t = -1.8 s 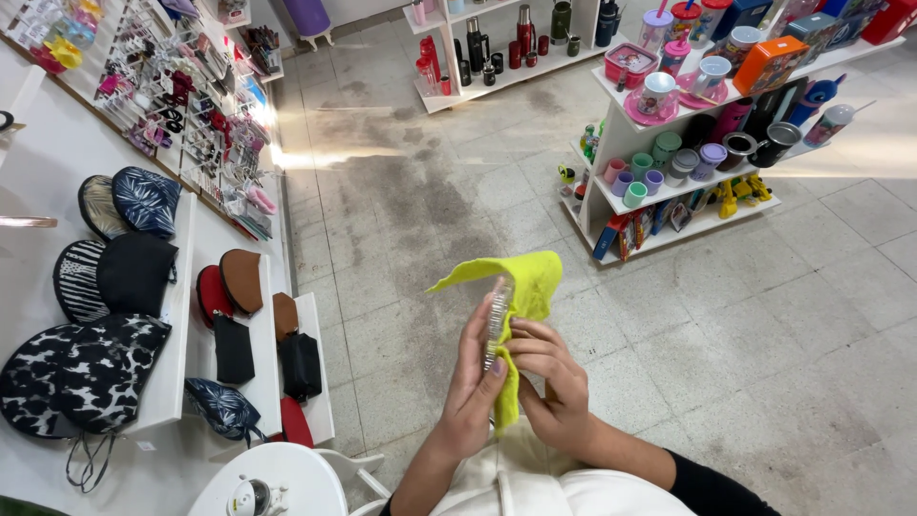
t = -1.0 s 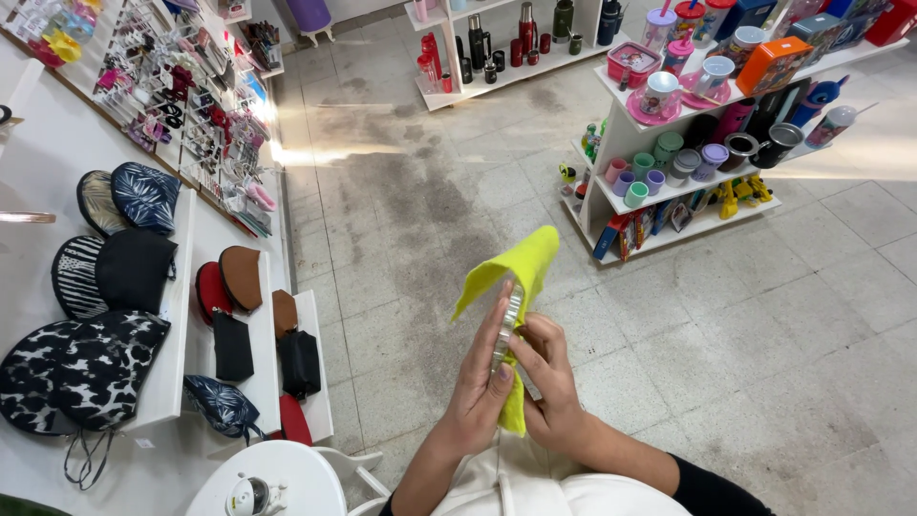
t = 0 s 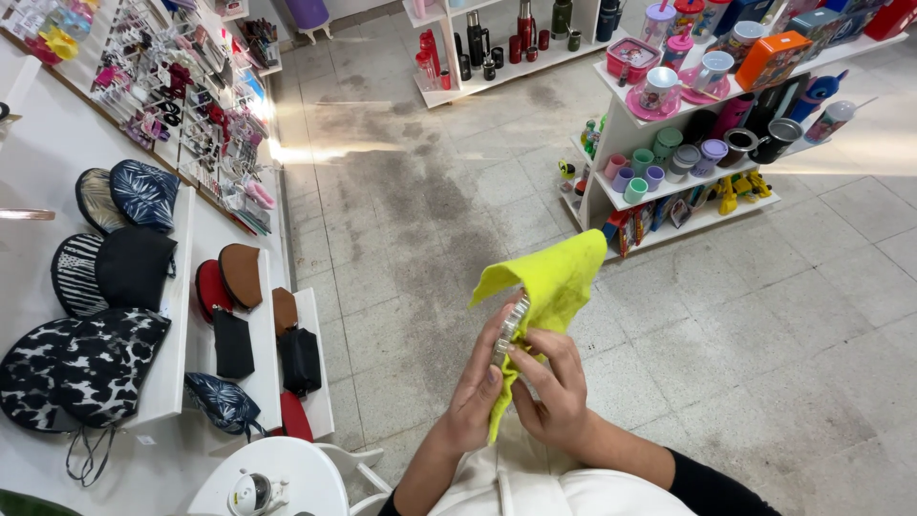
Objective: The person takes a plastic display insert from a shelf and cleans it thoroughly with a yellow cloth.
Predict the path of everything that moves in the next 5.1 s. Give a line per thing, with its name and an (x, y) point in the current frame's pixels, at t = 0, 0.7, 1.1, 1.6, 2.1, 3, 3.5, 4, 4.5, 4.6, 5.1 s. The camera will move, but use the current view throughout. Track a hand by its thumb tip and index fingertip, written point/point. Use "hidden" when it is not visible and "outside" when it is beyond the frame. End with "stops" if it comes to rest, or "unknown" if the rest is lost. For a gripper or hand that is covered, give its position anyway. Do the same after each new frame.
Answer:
clear plastic display insert: (506, 335) (502, 339) (470, 334) (486, 340) (482, 343) (466, 342) (463, 335) (481, 348) (506, 347) stops
yellow cleaning cloth: (545, 292) (540, 289) (538, 310) (562, 315) (557, 310) (551, 303) (536, 293) (534, 291) (535, 288) (543, 288) (530, 285)
left hand: (497, 367)/(511, 307) (492, 382)/(504, 307) (451, 331)/(465, 296) (484, 336)/(511, 304) (478, 339)/(500, 299) (457, 331)/(487, 304) (450, 329)/(472, 298) (488, 345)/(501, 314) (509, 364)/(524, 313) (502, 361)/(517, 307) (498, 364)/(499, 296)
right hand: (516, 376)/(514, 348) (516, 370)/(514, 344) (500, 370)/(496, 360) (509, 370)/(507, 362) (508, 366)/(502, 352) (490, 382)/(481, 353) (499, 374)/(480, 345) (503, 365)/(507, 350) (515, 355)/(535, 337) (517, 355)/(541, 347) (516, 355)/(528, 337)

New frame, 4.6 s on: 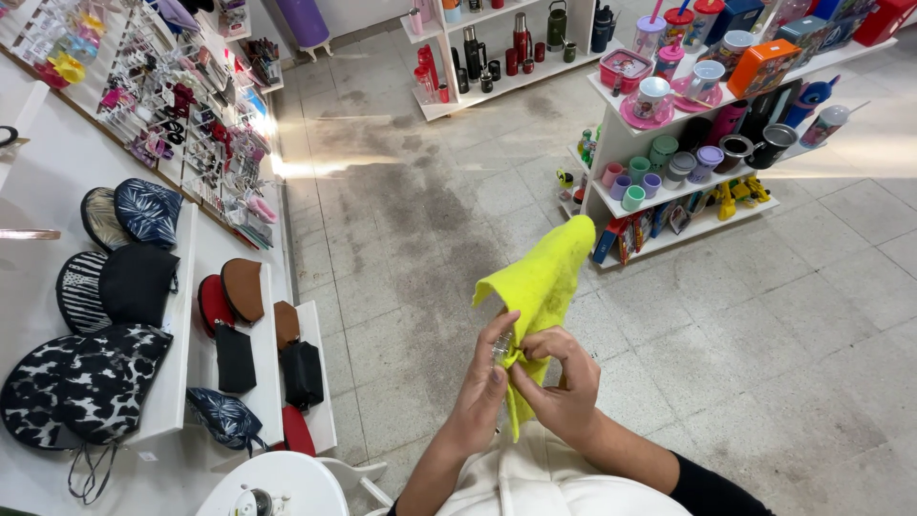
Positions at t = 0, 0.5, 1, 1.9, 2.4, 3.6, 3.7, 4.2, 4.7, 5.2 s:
clear plastic display insert: (500, 350) (503, 346) (498, 349) (460, 383) (465, 393) (470, 396) (469, 395) (467, 361) (480, 363) (454, 338)
yellow cleaning cloth: (537, 295) (525, 292) (532, 296) (498, 297) (484, 301) (484, 300) (482, 300) (518, 317) (695, 314) (652, 313)
left hand: (498, 367)/(512, 314) (494, 370)/(494, 304) (493, 371)/(502, 308) (448, 342)/(482, 329) (457, 352)/(482, 334) (466, 359)/(476, 333) (461, 358)/(473, 333) (450, 332)/(459, 295) (452, 354)/(491, 308) (414, 339)/(449, 293)
right hand: (512, 362)/(536, 354) (511, 361)/(523, 343) (513, 365)/(540, 359) (482, 381)/(495, 371) (479, 399)/(492, 372) (485, 393)/(511, 379) (484, 393)/(510, 383) (579, 324)/(586, 311) (799, 312)/(775, 291) (795, 326)/(770, 306)

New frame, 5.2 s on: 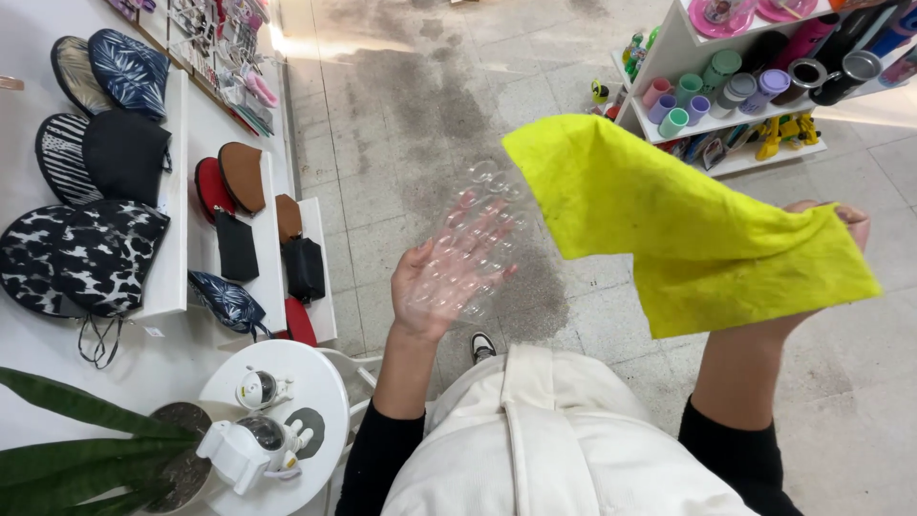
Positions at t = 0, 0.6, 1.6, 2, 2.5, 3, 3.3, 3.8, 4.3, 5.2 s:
clear plastic display insert: (467, 247) (440, 262) (483, 250) (500, 246) (516, 250) (529, 260) (534, 269) (520, 250) (521, 241) (522, 228)
yellow cleaning cloth: (688, 232) (811, 262) (547, 260) (545, 254) (552, 251) (556, 287) (555, 302) (533, 294) (541, 289) (533, 306)
left hand: (423, 246)/(465, 195) (391, 268)/(434, 210) (466, 251)/(503, 201) (485, 270)/(508, 202) (506, 279)/(522, 209) (516, 284)/(543, 211) (525, 291)/(552, 214) (510, 284)/(517, 200) (514, 279)/(515, 197) (527, 287)/(543, 225)
right hand: (854, 258)/(833, 234) outside (492, 314)/(489, 281) (501, 316)/(494, 277) (516, 306)/(506, 284) (524, 305)/(521, 288) (543, 291)/(558, 283) (524, 311)/(519, 272) (523, 306)/(514, 270) (525, 321)/(522, 273)

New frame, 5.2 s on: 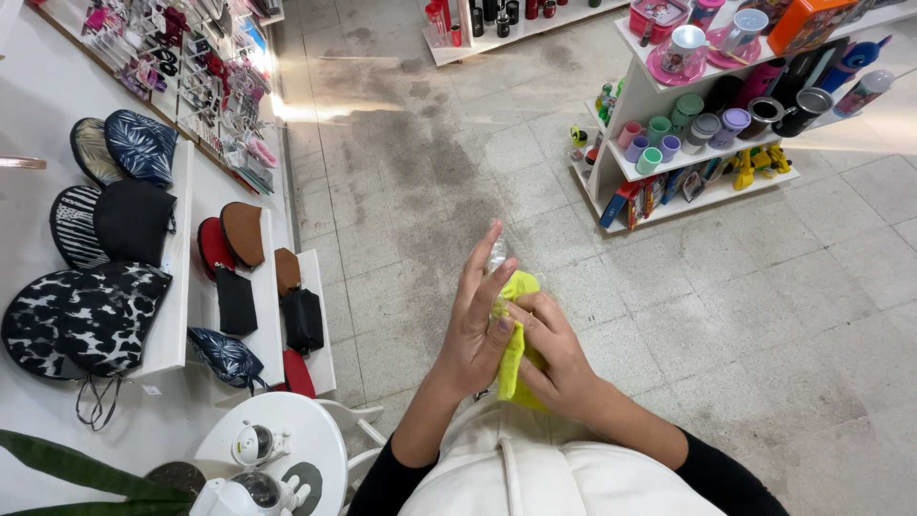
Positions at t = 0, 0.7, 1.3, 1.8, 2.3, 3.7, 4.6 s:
clear plastic display insert: (497, 264) (494, 268) (475, 295) (472, 289) (466, 289) (430, 297) (439, 293)
yellow cleaning cloth: (516, 338) (512, 351) (501, 378) (497, 378) (496, 378) (479, 369) (487, 378)
left hand: (506, 317)/(516, 260) (510, 317)/(505, 261) (479, 326)/(462, 261) (473, 328)/(458, 261) (471, 328)/(455, 263) (436, 335)/(410, 269) (439, 323)/(421, 249)
right hand: (510, 354)/(503, 307) (507, 356)/(499, 311) (496, 365)/(498, 349) (487, 370)/(470, 332) (483, 371)/(466, 332) (474, 377)/(457, 356) (474, 384)/(465, 355)

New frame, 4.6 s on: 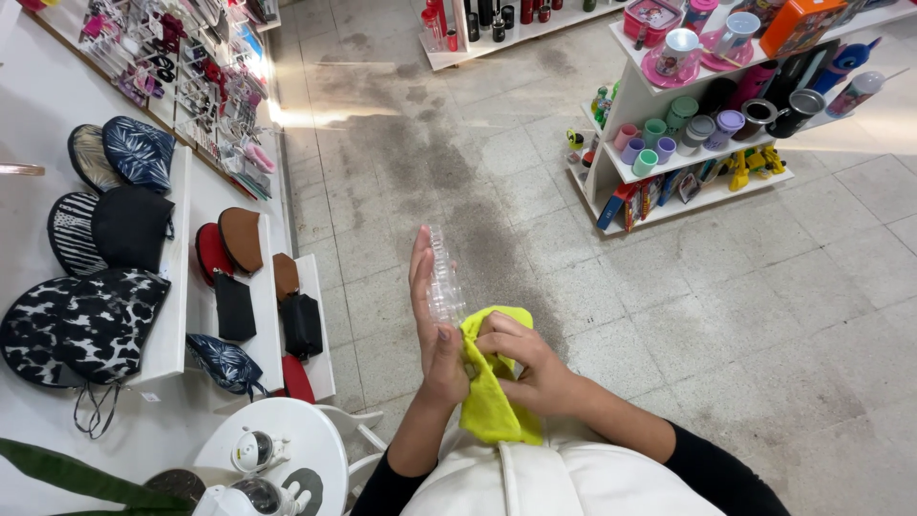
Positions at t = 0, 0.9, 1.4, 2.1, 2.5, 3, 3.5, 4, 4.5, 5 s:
clear plastic display insert: (446, 294) (430, 285) (412, 289) (455, 257) (456, 250) (422, 255) (440, 257) stops
yellow cleaning cloth: (493, 378) (484, 364) (480, 364) (502, 351) (490, 349) (487, 343) (491, 355) (486, 357) (485, 358) (501, 350)
left hand: (446, 324)/(428, 250) (436, 317)/(409, 247) (423, 319)/(385, 257) (469, 304)/(432, 246) (443, 290)/(474, 259) (415, 305)/(444, 276) (423, 297)/(443, 239) (425, 306)/(444, 250) (424, 312)/(458, 269) (406, 297)/(442, 227)
right hand: (480, 385)/(472, 356) (481, 373)/(474, 342) (482, 379)/(476, 333) (498, 360)/(507, 321) (483, 367)/(497, 306) (491, 363)/(488, 324) (494, 367)/(497, 333) (491, 368)/(496, 333) (489, 369)/(491, 318) (500, 376)/(494, 349)

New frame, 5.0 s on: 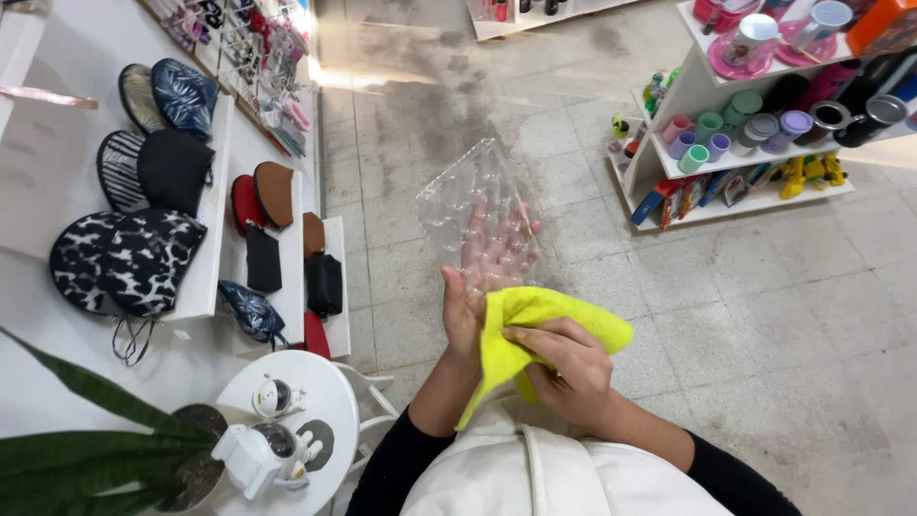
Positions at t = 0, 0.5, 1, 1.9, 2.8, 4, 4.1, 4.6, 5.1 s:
clear plastic display insert: (480, 229) (462, 213) (476, 216) (494, 222) (484, 241) (500, 250) (507, 253) (490, 251) (494, 255)
yellow cleaning cloth: (527, 330) (543, 286) (536, 296) (520, 355) (523, 347) (544, 348) (538, 348) (511, 374) (515, 372)
left hand: (438, 265)/(481, 196) (404, 251)/(483, 178) (427, 252)/(497, 180) (460, 289)/(510, 200) (452, 298)/(492, 209) (475, 299)/(512, 231) (481, 302)/(519, 238) (472, 300)/(494, 234) (482, 309)/(491, 237)
right hand: (522, 355)/(521, 328) (544, 324)/(527, 292) (539, 319)/(549, 300) (522, 340)/(506, 312) (512, 347)/(506, 329) (525, 342)/(521, 324) (526, 340)/(530, 321) (516, 355)/(505, 337) (516, 354)/(506, 340)

